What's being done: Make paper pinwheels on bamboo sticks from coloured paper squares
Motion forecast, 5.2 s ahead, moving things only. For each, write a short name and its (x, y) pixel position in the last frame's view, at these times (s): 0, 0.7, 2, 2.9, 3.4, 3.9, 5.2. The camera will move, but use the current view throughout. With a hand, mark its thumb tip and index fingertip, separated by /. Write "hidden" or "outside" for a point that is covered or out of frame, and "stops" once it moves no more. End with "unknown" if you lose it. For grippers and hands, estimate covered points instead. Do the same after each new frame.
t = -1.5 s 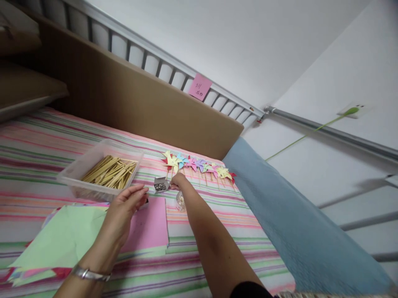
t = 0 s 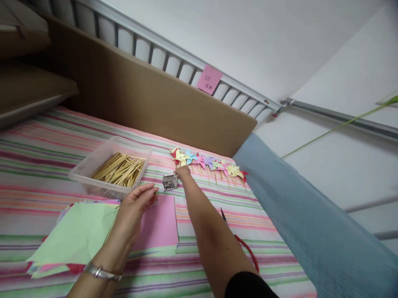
pale green paper square: (78, 233) (78, 233) (78, 233) (78, 233) (87, 222) hidden (179, 208)
left hand: (157, 188)/(153, 185) (158, 189)/(155, 186) outside outside/(77, 281) (103, 242)/(93, 228) unknown

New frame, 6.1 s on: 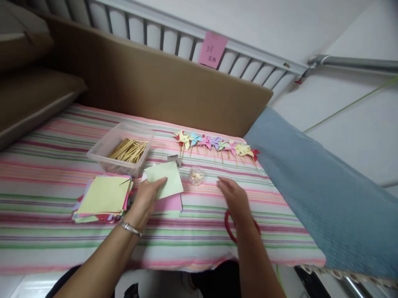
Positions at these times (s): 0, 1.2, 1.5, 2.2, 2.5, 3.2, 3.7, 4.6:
pale green paper square: (164, 180) (162, 180) (158, 177) (147, 169) (154, 172) (160, 176) (160, 176) (158, 174)
red-handled scissors: (233, 215) (247, 231) (256, 225) (193, 221) (192, 223) (189, 220) stops
right hand: (218, 184)/(216, 180) (248, 238)/(250, 225) (250, 222)/(242, 209) (181, 229)/(178, 220) (180, 230)/(178, 222) (177, 227)/(176, 221) stops

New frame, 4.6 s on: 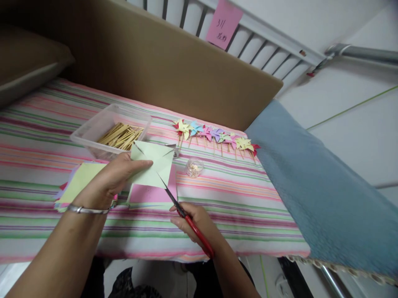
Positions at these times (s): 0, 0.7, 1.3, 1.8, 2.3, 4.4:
pale green paper square: (152, 164) (176, 199) (192, 181) (147, 155) (150, 162) (146, 160)
red-handled scissors: (183, 214) (211, 193) (220, 190) (187, 204) (179, 211) (193, 217)
left hand: (154, 163)/(154, 160) (181, 197)/(180, 197) (196, 182)/(194, 178) (151, 158)/(148, 153) (152, 165)/(151, 160) (147, 164)/(147, 159)
right hand: (172, 220)/(170, 215) (197, 201)/(199, 186) (206, 188)/(211, 180) (175, 210)/(174, 197) (168, 218)/(168, 213) (184, 225)/(178, 212)

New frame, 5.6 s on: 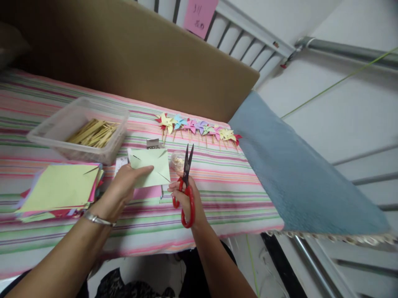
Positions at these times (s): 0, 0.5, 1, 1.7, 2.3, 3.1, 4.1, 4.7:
pale green paper square: (151, 167) (123, 161) (128, 164) (129, 164) (112, 154) (161, 201) (128, 161) (129, 165)
red-handled scissors: (185, 183) (163, 206) (161, 207) (161, 206) (165, 208) (185, 187) (169, 203) (162, 206)
left hand: (157, 167)/(154, 163) (127, 161)/(127, 156) (132, 164)/(130, 161) (133, 164)/(132, 159) (118, 156)/(116, 150) (165, 196)/(166, 197) (131, 161)/(129, 157) (131, 165)/(131, 159)
right hand: (173, 189)/(177, 175) (151, 213)/(151, 209) (148, 215)/(150, 211) (146, 214)/(150, 213) (162, 219)/(160, 217) (175, 197)/(175, 184) (158, 208)/(157, 203) (152, 214)/(153, 213)

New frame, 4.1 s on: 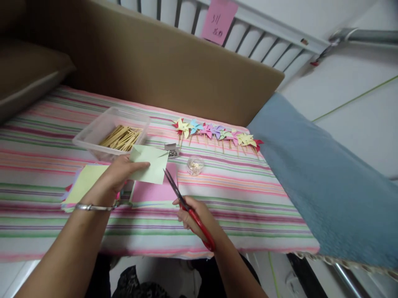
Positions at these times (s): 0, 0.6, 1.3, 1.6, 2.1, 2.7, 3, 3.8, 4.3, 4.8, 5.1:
pale green paper square: (149, 164) (151, 167) (152, 168) (152, 167) (153, 167) (152, 167) (146, 160) (143, 148) (143, 147) (150, 150) (161, 155)
red-handled scissors: (186, 207) (179, 210) (179, 210) (179, 211) (179, 210) (180, 210) (183, 212) (230, 190) (217, 188) stops
left hand: (152, 164)/(150, 160) (153, 168)/(153, 162) (154, 169)/(153, 164) (154, 169)/(154, 163) (154, 169)/(153, 163) (154, 168)/(152, 164) (149, 161)/(147, 157) (141, 150)/(144, 142) (141, 149)/(144, 140) (148, 151)/(149, 142) (159, 156)/(162, 148)
right hand: (176, 211)/(174, 206) (170, 217)/(171, 216) (169, 217)/(169, 214) (168, 217)/(169, 214) (168, 218)/(169, 216) (169, 218)/(170, 213) (174, 218)/(173, 212) (229, 192)/(231, 186) (216, 191)/(220, 187) (173, 169)/(169, 166) (171, 175)/(162, 171)

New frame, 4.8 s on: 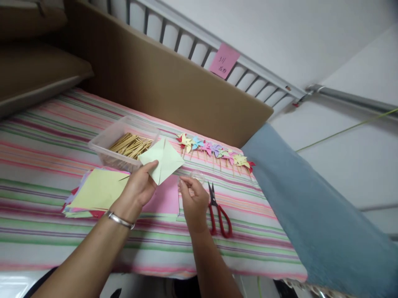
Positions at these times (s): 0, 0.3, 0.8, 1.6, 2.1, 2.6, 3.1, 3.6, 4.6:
pale green paper square: (162, 161) (171, 166) (159, 154) (168, 164) (174, 170) (174, 171) (181, 174) (182, 175) (184, 186)
left hand: (160, 161)/(161, 153) (168, 167)/(172, 159) (158, 159)/(157, 149) (165, 167)/(166, 157) (171, 173)/(175, 167) (174, 174)/(174, 166) (184, 178)/(182, 171) (185, 179)/(183, 173) (188, 188)/(184, 181)
right hand: (183, 181)/(178, 177) (179, 187)/(172, 181) (208, 178)/(207, 171) (190, 184)/(186, 178) (180, 188)/(173, 184) (176, 190)/(171, 189) (184, 184)/(182, 185) (186, 181)/(185, 184) (193, 183)/(195, 173)

